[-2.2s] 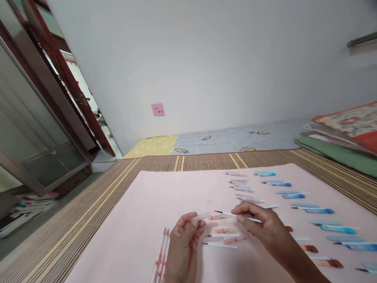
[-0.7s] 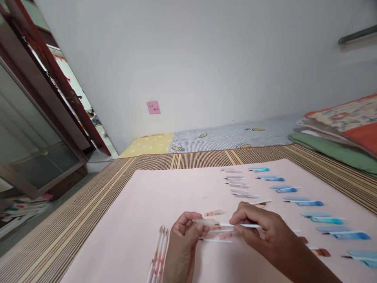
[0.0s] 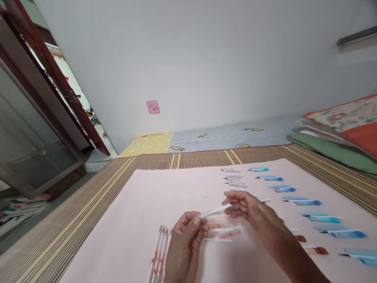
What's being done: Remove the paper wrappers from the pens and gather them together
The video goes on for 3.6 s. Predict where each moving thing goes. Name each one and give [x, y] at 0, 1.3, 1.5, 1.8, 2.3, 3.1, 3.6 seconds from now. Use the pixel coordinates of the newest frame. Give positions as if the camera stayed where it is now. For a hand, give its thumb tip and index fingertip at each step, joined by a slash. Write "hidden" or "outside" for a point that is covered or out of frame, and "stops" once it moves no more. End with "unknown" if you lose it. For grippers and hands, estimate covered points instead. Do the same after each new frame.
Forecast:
clear pen front barrel: [204, 215] [206, 217] [206, 219] [211, 223] [208, 221] [204, 222] [201, 221]
pink patterned pen barrel: hidden [256, 207] [256, 210] [245, 222] [242, 221] [236, 222] [233, 223]
left hand: [204, 219]/[204, 218] [200, 218]/[200, 220] [201, 220]/[201, 222] [205, 223]/[205, 223] [204, 219]/[200, 207] [207, 226]/[200, 207] [203, 224]/[196, 204]
right hand: [243, 202]/[225, 199] [260, 209]/[255, 206] [261, 211]/[255, 209] [246, 221]/[240, 224] [240, 217]/[245, 233] [235, 218]/[238, 234] [231, 216]/[236, 233]

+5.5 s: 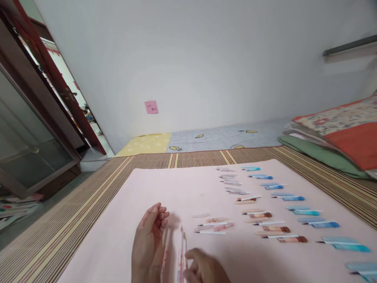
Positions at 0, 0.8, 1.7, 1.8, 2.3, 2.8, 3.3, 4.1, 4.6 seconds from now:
clear pen front barrel: [201, 215] [199, 205] [199, 207] [201, 202] [177, 204] [183, 206] [177, 206] [180, 207] [184, 208]
pink patterned pen barrel: [217, 220] [217, 220] [217, 220] [217, 220] [217, 220] [215, 216] [228, 192] hidden hidden
white pen refill: [212, 225] [212, 225] [212, 225] [212, 225] [212, 225] [212, 225] [212, 225] [208, 220] [217, 206]
left hand: [159, 207]/[160, 204] [188, 210]/[183, 206] [195, 211]/[190, 205] [194, 211]/[188, 202] [176, 208]/[173, 204] [180, 209]/[177, 206] [174, 210]/[173, 205] [176, 210]/[175, 206] [180, 211]/[179, 208]
right hand: [191, 269]/[185, 257] [206, 208]/[203, 208] [205, 207]/[204, 208] [206, 206]/[206, 208] [222, 200]/[217, 201] [227, 214]/[224, 216] [226, 196]/[221, 190] [221, 219]/[218, 220] [224, 205]/[223, 210]

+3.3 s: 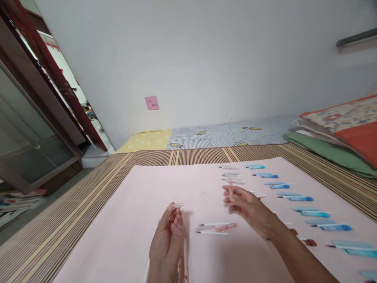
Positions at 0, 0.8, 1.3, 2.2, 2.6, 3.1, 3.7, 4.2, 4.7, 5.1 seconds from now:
clear pen front barrel: [176, 205] [179, 206] [184, 207] [200, 210] [200, 211] [208, 216] [203, 209] [202, 209] [203, 210] [204, 212]
pink patterned pen barrel: [231, 192] hidden hidden hidden hidden hidden [249, 200] [246, 206] [244, 208] [230, 214]
white pen refill: [213, 224] [209, 219] [218, 205] [234, 211] [232, 211] [224, 217] [214, 207] [214, 208] [214, 209] hidden
left hand: [173, 209]/[172, 204] [175, 210]/[174, 205] [180, 210]/[178, 207] [194, 211]/[193, 208] [199, 212]/[196, 208] [215, 219]/[210, 212] [199, 213]/[196, 209] [197, 212]/[195, 209] [198, 212]/[196, 209] [206, 213]/[201, 211]
right hand: [228, 195]/[223, 189] [223, 219]/[219, 219] [226, 205]/[225, 210] [244, 210]/[240, 212] [241, 210]/[236, 213] [236, 212]/[228, 218] [255, 202]/[244, 211] [252, 206]/[244, 205] [252, 212]/[241, 208] [238, 216]/[227, 213]

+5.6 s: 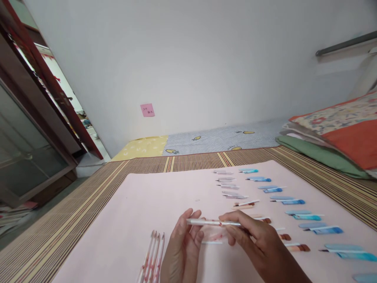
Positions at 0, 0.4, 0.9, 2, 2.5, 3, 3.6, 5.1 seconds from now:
clear pen front barrel: [196, 222] [194, 219] [194, 221] [197, 221] [191, 220] [187, 239] [183, 259] [183, 259]
pink patterned pen barrel: [224, 223] [224, 223] [222, 225] [220, 226] [210, 242] [199, 261] outside outside
clear pen front barrel: hidden hidden hidden hidden hidden [199, 237] [197, 235] [182, 221]
left hand: [188, 218]/[190, 213] [189, 222]/[188, 207] [187, 218]/[190, 211] [188, 218]/[189, 220] [174, 215]/[176, 208] [158, 216]/[160, 213] [161, 216]/[162, 213] [189, 222]/[186, 214]
right hand: [229, 223]/[222, 230] [228, 223]/[223, 232] [224, 223]/[220, 232] [219, 222]/[213, 229] [212, 250]/[216, 261] unknown

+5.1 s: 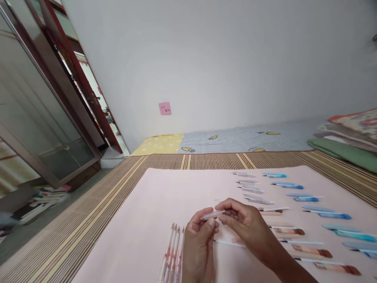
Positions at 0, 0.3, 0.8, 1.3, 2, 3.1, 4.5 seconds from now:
clear pen front barrel: [211, 215] [211, 215] [189, 208] [190, 208] [210, 211] [206, 212] [214, 214]
white pen refill: [229, 243] [229, 243] [229, 243] [229, 243] [229, 243] [231, 265] [252, 217]
left hand: [215, 218]/[210, 210] [212, 215]/[209, 213] [187, 211]/[190, 207] [188, 211]/[191, 208] [205, 214]/[203, 210] [206, 211]/[203, 212] [207, 215]/[209, 215]
right hand: [219, 214]/[216, 212] [217, 212]/[215, 214] [222, 197]/[219, 201] [226, 213]/[221, 214] [246, 263]/[242, 270] [243, 245]/[245, 258] [269, 221]/[267, 220]

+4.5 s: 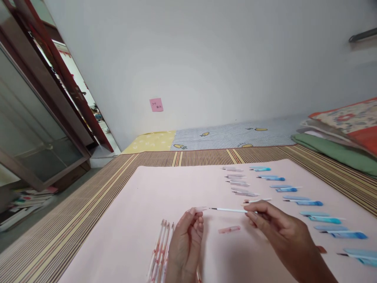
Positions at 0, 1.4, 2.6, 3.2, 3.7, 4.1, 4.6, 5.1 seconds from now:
clear pen front barrel: [199, 209] [208, 211] [210, 212] [209, 214] [210, 212] [211, 214] [211, 213] [208, 215]
white pen refill: [233, 210] [218, 209] [221, 212] hidden hidden hidden hidden hidden
pink patterned pen barrel: [229, 230] [229, 230] [244, 213] [237, 215] [239, 217] [239, 218] [237, 217] [234, 218]
left hand: [195, 211]/[196, 210] [204, 214]/[205, 213] [205, 212]/[204, 213] [211, 217]/[205, 211] [202, 215]/[199, 207] [201, 212]/[201, 210] [202, 213]/[200, 209] [209, 217]/[202, 207]
right hand: [250, 213]/[249, 212] [245, 213]/[236, 204] [254, 215]/[249, 215] [247, 215]/[240, 214] [244, 217]/[238, 219] [242, 217]/[236, 217] [242, 214]/[234, 217] [246, 208]/[246, 230]

